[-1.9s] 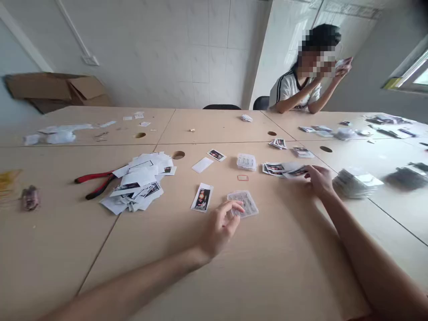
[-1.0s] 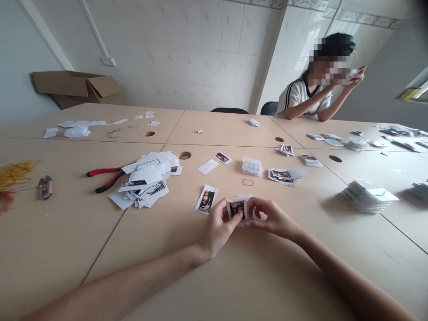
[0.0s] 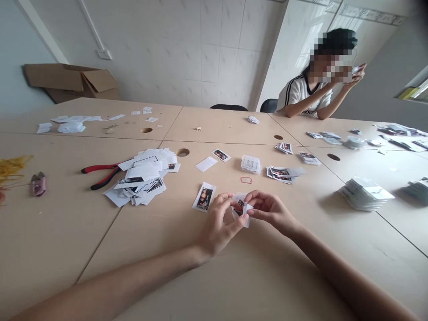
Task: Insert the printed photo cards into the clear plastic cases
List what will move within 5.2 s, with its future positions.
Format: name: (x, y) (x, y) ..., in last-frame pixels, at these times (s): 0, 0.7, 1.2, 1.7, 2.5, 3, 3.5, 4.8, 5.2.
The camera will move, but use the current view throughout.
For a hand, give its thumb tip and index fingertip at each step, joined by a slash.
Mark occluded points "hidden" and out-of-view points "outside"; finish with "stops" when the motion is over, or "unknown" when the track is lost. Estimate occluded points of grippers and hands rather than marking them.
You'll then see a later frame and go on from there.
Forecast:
printed photo sticker: (239, 208) (235, 204) (238, 199) (243, 200) (244, 200) (239, 195) (228, 194) (232, 210) (239, 217)
white backing paper: (245, 211) (247, 209) (253, 199) (264, 191) (267, 190) (262, 187) (269, 172) hidden hidden
left hand: (247, 216)/(245, 212) (240, 208)/(241, 209) (237, 206)/(239, 208) (237, 206)/(239, 208) (239, 207)/(234, 214) (235, 204)/(230, 212) (230, 199)/(232, 204) (238, 212)/(236, 220) (250, 227)/(237, 219)
right hand: (250, 214)/(247, 205) (255, 206)/(251, 192) (262, 194)/(258, 185) (270, 184)/(270, 178) (275, 180)/(277, 174) (273, 181)/(275, 177) (276, 179)/(279, 179) (258, 195)/(256, 195) (244, 228)/(245, 206)

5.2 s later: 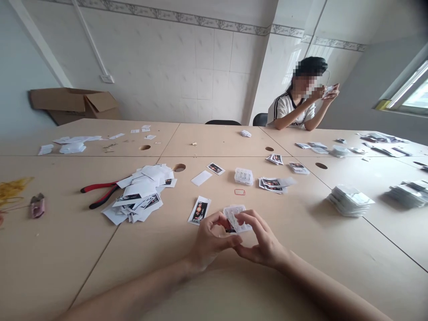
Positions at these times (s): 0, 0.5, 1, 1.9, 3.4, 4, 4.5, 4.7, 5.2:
printed photo sticker: (231, 229) (236, 218) (236, 219) (237, 216) (245, 211) (246, 216) (246, 223) stops
left hand: (242, 239)/(231, 232) (239, 228)/(233, 225) (233, 227)/(232, 211) (231, 222)/(223, 215) (237, 242)/(233, 212) (240, 242)/(238, 206) (244, 243)/(244, 211) (245, 241)/(243, 209) (234, 218)/(242, 207)
right hand: (237, 240)/(235, 219) (249, 221)/(246, 217) (246, 211)/(244, 214) (251, 214)/(249, 215) (243, 213)/(247, 216) (240, 222)/(249, 218) (240, 226)/(252, 225) (240, 222)/(252, 223) (242, 220)/(254, 228)

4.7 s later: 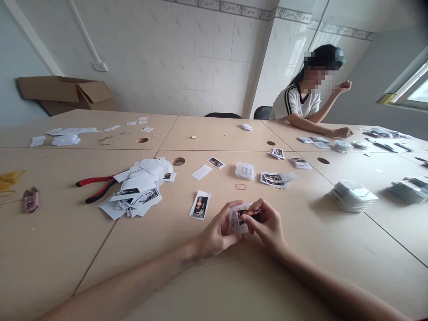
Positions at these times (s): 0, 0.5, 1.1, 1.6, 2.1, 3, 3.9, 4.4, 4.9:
left hand: (249, 236)/(247, 203) (237, 212)/(245, 201) (228, 204)/(243, 200) (229, 204)/(243, 199) (230, 204)/(243, 199) (236, 209)/(244, 200) (235, 206)/(244, 200) (237, 209)/(244, 200) (238, 213)/(244, 200)

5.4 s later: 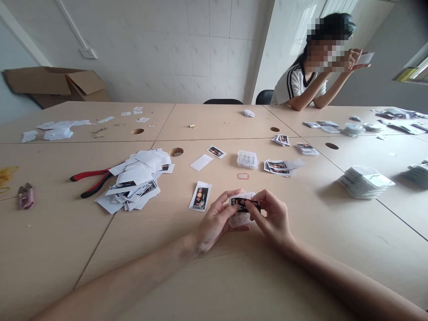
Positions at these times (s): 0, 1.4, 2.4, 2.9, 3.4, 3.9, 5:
printed photo sticker: (245, 205) (238, 209) (241, 218) (247, 205) stops
clear plastic case: (241, 210) (240, 209) (236, 203) (239, 210) stops
left hand: (239, 205)/(243, 191) (242, 215)/(241, 193) (239, 210)/(235, 187) (233, 201)/(242, 192) stops
right hand: (248, 206)/(254, 210) (250, 219)/(249, 225) (255, 217)/(254, 220) (246, 204)/(253, 208) stops

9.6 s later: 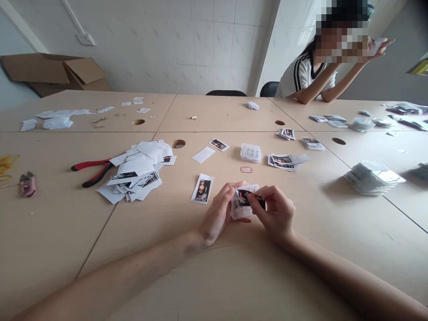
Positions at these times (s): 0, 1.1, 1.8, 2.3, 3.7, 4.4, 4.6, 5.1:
left hand: (233, 189)/(246, 183) (230, 188)/(245, 184) (233, 189)/(245, 184) (236, 190)/(245, 184) (238, 192)/(244, 184) (240, 196)/(244, 184) (241, 198)/(245, 184) (239, 194)/(244, 184)

